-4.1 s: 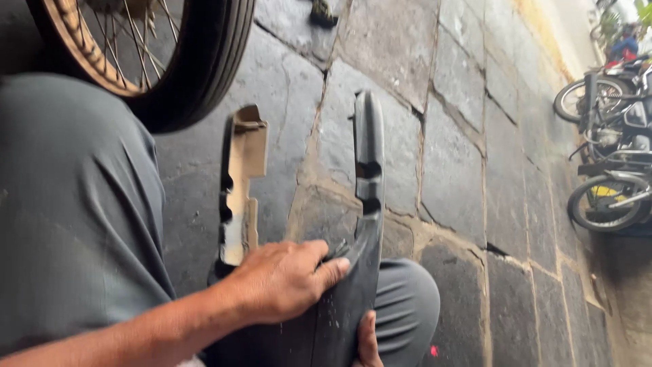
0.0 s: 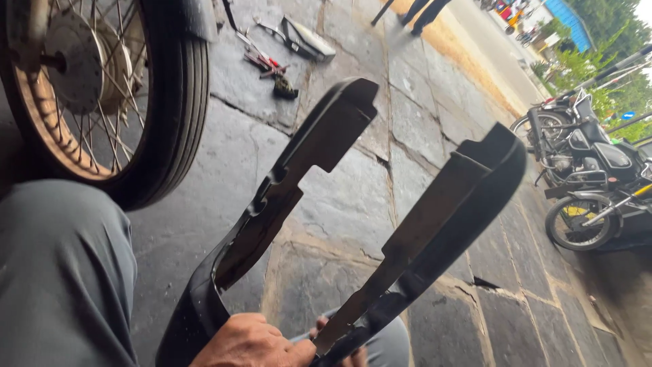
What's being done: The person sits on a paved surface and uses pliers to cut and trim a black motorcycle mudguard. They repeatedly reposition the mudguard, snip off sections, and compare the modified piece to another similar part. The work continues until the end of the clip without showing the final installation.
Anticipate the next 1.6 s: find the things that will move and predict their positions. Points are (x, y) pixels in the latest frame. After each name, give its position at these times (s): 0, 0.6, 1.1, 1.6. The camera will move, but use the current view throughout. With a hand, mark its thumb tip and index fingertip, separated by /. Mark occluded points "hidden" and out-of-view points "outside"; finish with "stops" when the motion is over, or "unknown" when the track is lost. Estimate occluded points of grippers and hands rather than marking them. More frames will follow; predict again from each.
black plastic mudguard half: (413, 260) (407, 273) (392, 283) (402, 278)
speckled black plastic mudguard half: (250, 234) (246, 244) (237, 248) (242, 241)
right hand: (350, 336)/(343, 317) (351, 347)/(352, 305) (350, 353)/(349, 316) (353, 352)/(348, 312)

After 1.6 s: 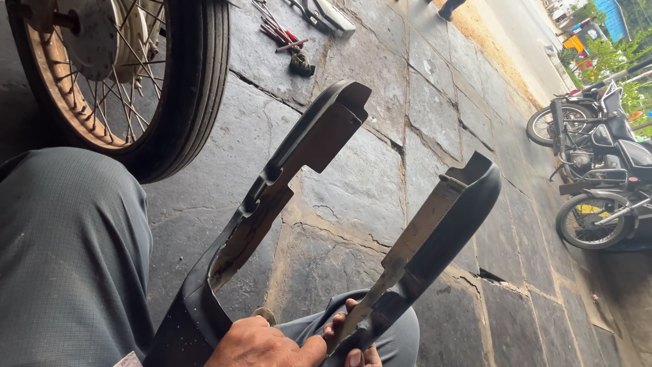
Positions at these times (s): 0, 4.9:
black plastic mudguard half: (410, 273) (379, 299)
speckled black plastic mudguard half: (248, 229) (231, 269)
left hand: (311, 359)/(309, 344) outside/(309, 361)

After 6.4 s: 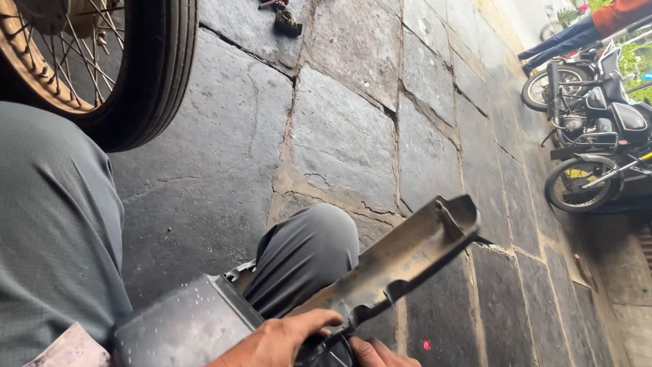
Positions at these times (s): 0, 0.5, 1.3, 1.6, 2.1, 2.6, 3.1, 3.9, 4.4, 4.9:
black plastic mudguard half: (379, 280) (374, 275) (375, 270) (370, 269) (363, 262) (368, 268) (370, 276) (370, 265) (372, 266) (373, 273)
speckled black plastic mudguard half: (194, 321) (181, 322) (184, 306) (174, 228) stops
red-handled pliers: (345, 354) (360, 354) (349, 356) (365, 346) (369, 348) (373, 359) (362, 360) (373, 359) (381, 343) (380, 340)
left hand: outside/(337, 323) outside/(342, 326) (329, 366)/(338, 327) (328, 355)/(332, 324) (328, 358)/(334, 319) (330, 360)/(334, 329) (330, 365)/(337, 335) (331, 358)/(335, 326) (323, 345)/(335, 324) (316, 350)/(330, 334)
right hand: (363, 353)/(355, 336) (362, 364)/(354, 335) (371, 357)/(354, 329) (366, 338)/(358, 339) (359, 348)/(362, 351) (373, 355)/(373, 341) (365, 345)/(360, 343) (379, 337)/(369, 334) (388, 325)/(377, 331) (368, 328)/(361, 322)

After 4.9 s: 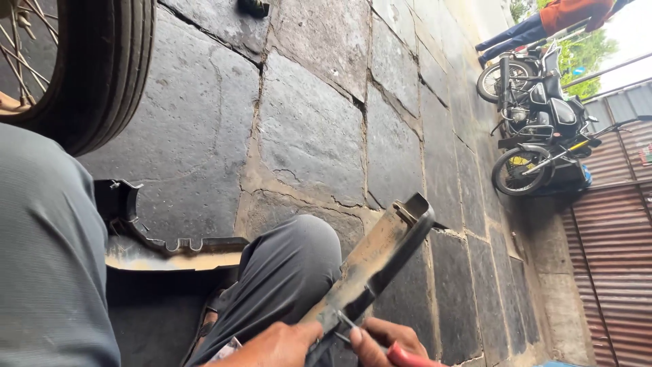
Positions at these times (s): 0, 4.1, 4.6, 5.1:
right hand: (356, 334)/(347, 326) (362, 332)/(356, 339) (355, 351)/(355, 340) (367, 323)/(352, 338)

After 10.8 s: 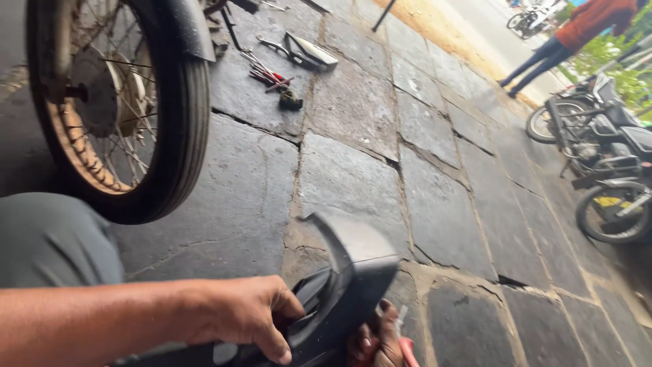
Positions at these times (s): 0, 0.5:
black plastic mudguard half: (331, 301) (352, 305)
left hand: (282, 366)/(307, 353) outside/(315, 348)

